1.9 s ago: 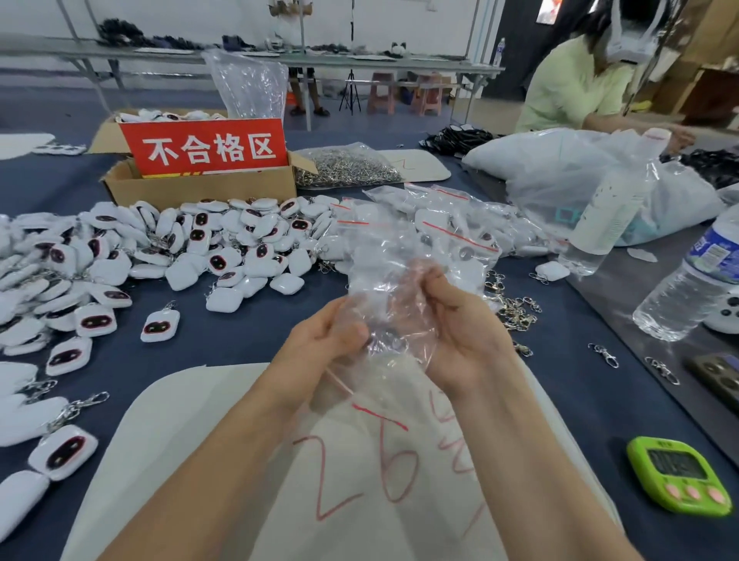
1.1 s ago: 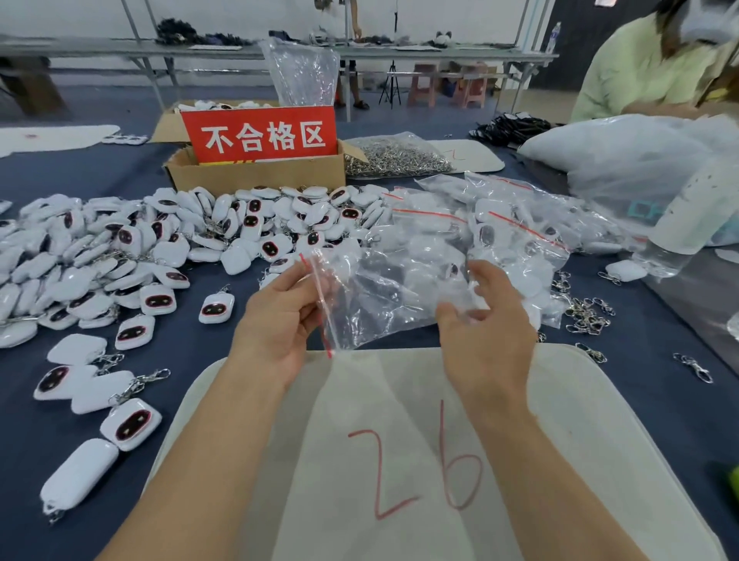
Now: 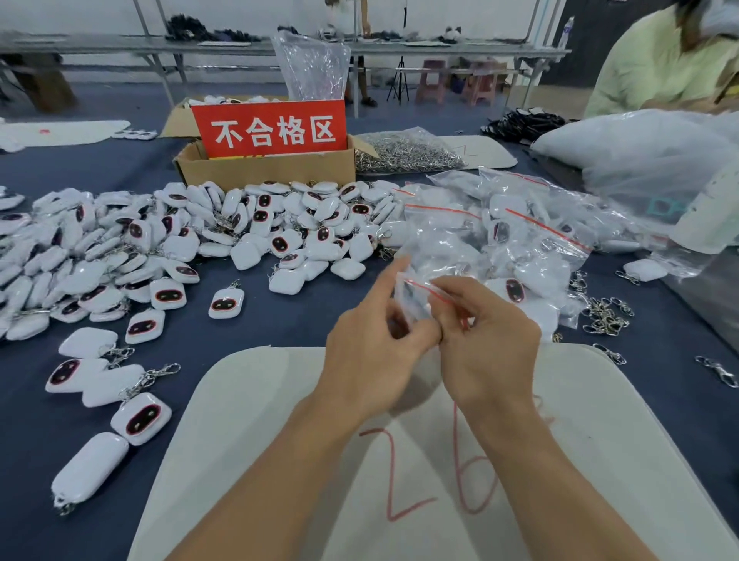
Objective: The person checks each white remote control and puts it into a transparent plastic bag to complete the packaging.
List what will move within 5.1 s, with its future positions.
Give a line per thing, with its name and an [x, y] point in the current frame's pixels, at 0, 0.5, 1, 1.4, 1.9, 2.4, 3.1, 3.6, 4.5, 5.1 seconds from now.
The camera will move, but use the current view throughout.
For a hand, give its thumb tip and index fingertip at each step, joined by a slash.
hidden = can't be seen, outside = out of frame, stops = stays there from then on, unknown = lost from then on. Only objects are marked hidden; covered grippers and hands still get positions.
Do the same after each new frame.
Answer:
clear zip bag with red strip: [418, 303] [403, 322] [426, 292] [376, 306] [425, 323] [420, 371] [399, 394] stops
white keychain remote control: [286, 282] [286, 282] [293, 275] [302, 273] [315, 271] [343, 283] [387, 307] [394, 310] [391, 308] [388, 308]
left hand: [435, 324]/[419, 252] [386, 322]/[392, 324] [304, 298]/[297, 259] [291, 275]/[303, 284] [317, 255]/[317, 260] [338, 267]/[346, 235] [404, 322]/[395, 272] [391, 307]/[395, 287] [391, 309]/[397, 294] [392, 307]/[393, 294]
right hand: [436, 298]/[432, 276] [361, 374]/[380, 260] [444, 313]/[456, 272] [406, 318]/[397, 268] [475, 332]/[447, 341] [416, 326]/[398, 277] [411, 312]/[397, 315] [404, 307]/[392, 310] [398, 307]/[386, 309] [382, 326]/[386, 314]

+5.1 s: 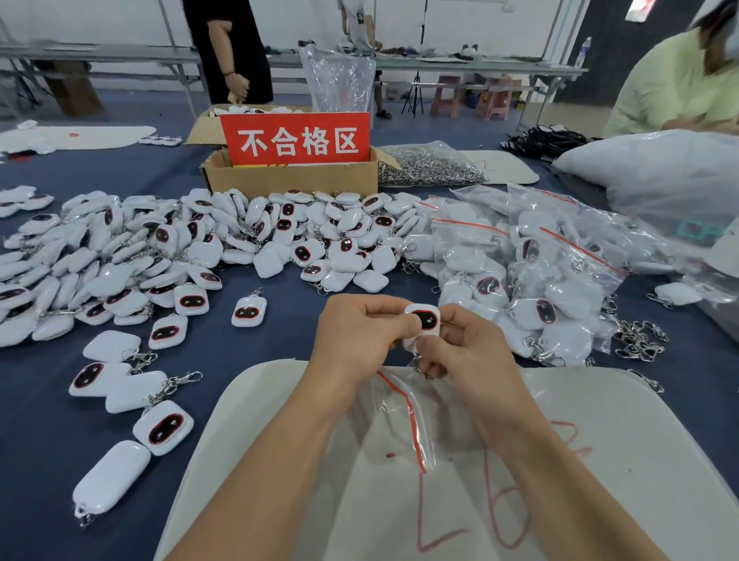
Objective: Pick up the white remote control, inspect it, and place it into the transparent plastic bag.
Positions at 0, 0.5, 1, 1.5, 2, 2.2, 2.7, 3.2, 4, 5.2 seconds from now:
clear zip bag with red strip: [425, 416] [425, 416] [425, 416] [425, 416] [424, 403] [420, 353] [417, 339] [416, 322] [422, 307] [434, 344]
white keychain remote control: [421, 325] [416, 314] [436, 308] [441, 311] [344, 283] [366, 307] [411, 348] [412, 320] [424, 342] [425, 380]
left hand: [419, 323]/[421, 310] [415, 308]/[412, 287] [423, 312]/[440, 299] [432, 312]/[439, 285] [333, 267]/[340, 278] [363, 289]/[369, 295] [408, 322]/[419, 331] [395, 338]/[414, 303] [402, 287]/[392, 300] [279, 308]/[267, 280]
right hand: [409, 342]/[413, 330] [422, 334]/[438, 302] [440, 314]/[417, 315] [438, 328]/[421, 311] [388, 366]/[431, 355] [432, 346]/[444, 347] [423, 338]/[425, 334] [420, 334]/[418, 318] [442, 307]/[445, 295] [519, 305]/[512, 291]

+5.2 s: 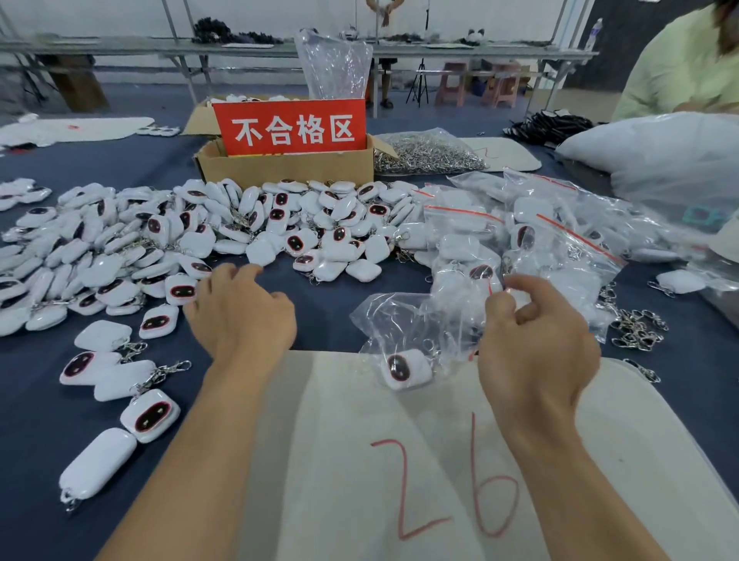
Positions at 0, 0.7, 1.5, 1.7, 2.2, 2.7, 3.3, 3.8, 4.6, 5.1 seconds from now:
clear zip bag with red strip: [418, 333] [420, 350] [420, 350] [420, 350] [420, 350] [420, 350] [420, 350] [420, 350] [470, 330] [441, 313]
white keychain remote control: [405, 369] [410, 352] [410, 352] [410, 352] [410, 352] [410, 352] [410, 352] [410, 352] [431, 347] hidden
white keychain remote control: hidden [358, 284] [414, 311] [432, 304] [425, 309] [415, 305] [424, 300] [435, 305] [528, 267] [464, 305]
left hand: [267, 297]/[256, 270] [368, 307]/[358, 260] [399, 324]/[439, 257] [417, 307]/[422, 278] [416, 307]/[421, 300] [410, 301]/[411, 295] [417, 297]/[419, 287] [422, 309]/[439, 281] [485, 344]/[463, 304] [434, 306]/[437, 327]
right hand: [507, 293]/[500, 278] [407, 316]/[407, 275] [417, 313]/[405, 307] [429, 305]/[421, 299] [425, 307]/[418, 308] [411, 325]/[409, 307] [421, 315]/[417, 290] [436, 304]/[434, 284] [523, 274]/[535, 308] [469, 318]/[487, 325]

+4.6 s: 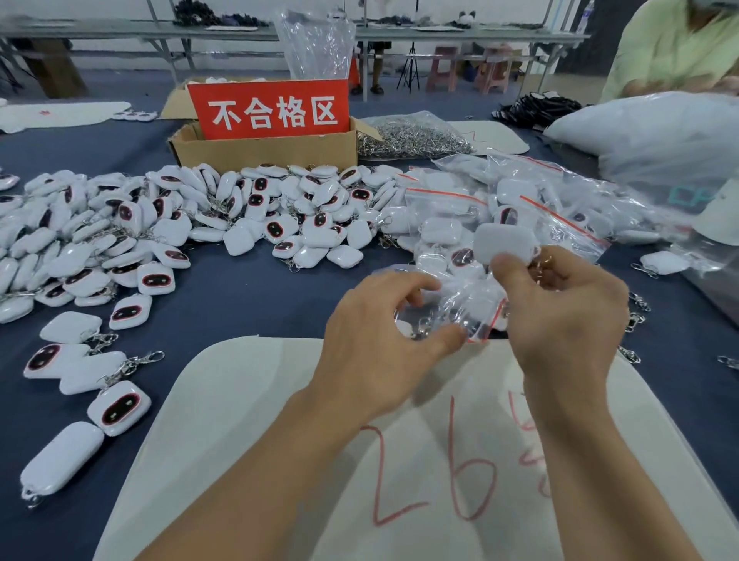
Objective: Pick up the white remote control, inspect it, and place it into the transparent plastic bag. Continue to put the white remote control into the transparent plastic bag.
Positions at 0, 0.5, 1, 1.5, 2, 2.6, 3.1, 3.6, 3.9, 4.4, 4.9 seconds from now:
clear zip bag with red strip: [445, 310] [416, 294] [384, 277] [295, 234] [214, 276] [218, 286] stops
white keychain remote control: [403, 329] hidden hidden hidden hidden [198, 321] stops
white keychain remote control: [505, 244] [442, 286] hidden hidden hidden [180, 298] stops
white keychain remote control: [344, 256] [344, 256] [344, 256] [344, 256] [331, 255] [368, 300] [346, 267] [363, 278] [362, 287] [348, 283] [354, 276]
left hand: [464, 326]/[442, 286] [414, 288]/[416, 310] [345, 251]/[357, 276] [294, 229]/[294, 234] [260, 289]/[265, 288] [360, 285]/[379, 266] [352, 274]/[343, 268] [365, 280]/[373, 263] [358, 299]/[379, 273] [355, 287]/[365, 275] [359, 282]/[365, 263]
right hand: [502, 254]/[516, 288] [449, 300]/[467, 307] [415, 275]/[398, 271] [387, 320]/[382, 290] [342, 289]/[346, 240] [385, 282]/[377, 280] [360, 273]/[364, 262] [368, 288]/[361, 286] [369, 291]/[363, 291] [354, 305]/[349, 290] [353, 297]/[352, 278]

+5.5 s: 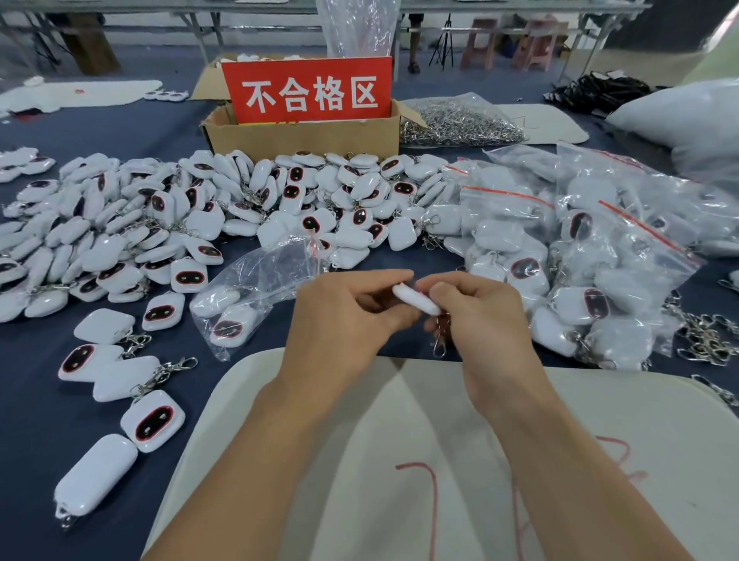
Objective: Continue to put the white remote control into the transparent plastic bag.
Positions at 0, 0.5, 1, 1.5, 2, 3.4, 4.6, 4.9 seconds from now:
clear zip bag with red strip: [254, 291] [254, 291] [224, 305] [263, 311] [233, 319] [281, 294] stops
white keychain remote control: [232, 326] [232, 326] [223, 332] [256, 333] hidden [254, 329] stops
white keychain remote control: [417, 300] [413, 292] [406, 281] [365, 267] hidden hidden hidden hidden
white keychain remote control: [352, 238] [352, 238] [352, 238] hidden hidden [465, 291] [433, 291] [441, 291]
white keychain remote control: [349, 258] [349, 258] [349, 258] hidden hidden [435, 298] hidden hidden
left hand: [416, 309]/[420, 274] [383, 274]/[399, 303] [316, 260]/[319, 279] [361, 268]/[358, 291] [311, 246]/[314, 264] [404, 288]/[394, 237] [427, 299]/[432, 278] [428, 293]/[440, 273]
right hand: [435, 290]/[415, 288] [434, 282]/[404, 290] [415, 299]/[403, 272] [370, 308]/[348, 279] [325, 296]/[321, 300] [440, 292]/[437, 282] [434, 300]/[424, 288] [439, 296]/[426, 289]

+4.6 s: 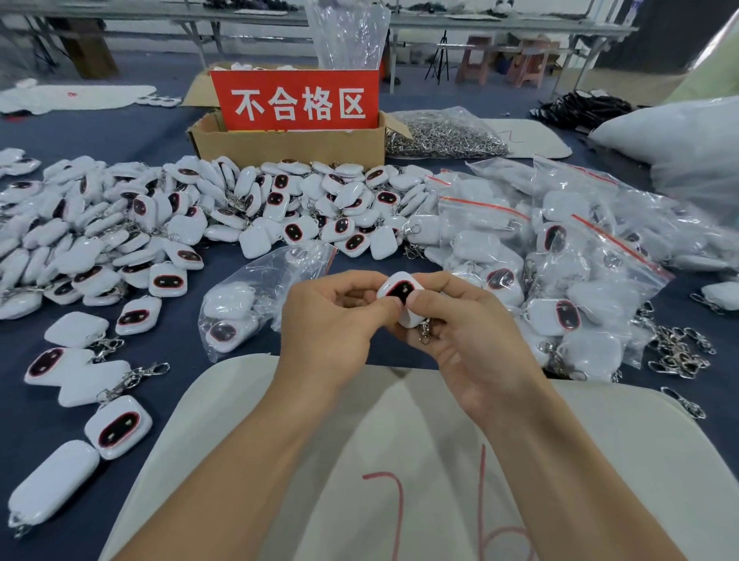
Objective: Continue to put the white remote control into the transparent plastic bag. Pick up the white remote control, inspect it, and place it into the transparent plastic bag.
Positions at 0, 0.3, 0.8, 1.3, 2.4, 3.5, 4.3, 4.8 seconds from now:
clear zip bag with red strip: [256, 298] [256, 298] [256, 298] [256, 298] [224, 298] [193, 321] [242, 247] [217, 319]
white keychain remote control: [226, 333] [226, 333] [226, 333] [226, 333] [214, 339] hidden [250, 307] [201, 356]
white keychain remote control: [402, 297] [408, 297] [410, 304] [409, 310] [391, 299] [280, 243] hidden hidden
left hand: [397, 306]/[402, 285] [398, 299]/[409, 280] [402, 304]/[413, 287] [401, 309]/[415, 295] [298, 266]/[265, 229] [268, 227]/[282, 211] [177, 218]/[169, 185] [338, 282]/[331, 263]
right hand: [405, 306]/[396, 295] [410, 302]/[398, 295] [406, 309]/[399, 299] [407, 314]/[403, 306] [394, 309]/[388, 290] [288, 245]/[270, 250] [354, 208]/[327, 213] [394, 305]/[369, 284]

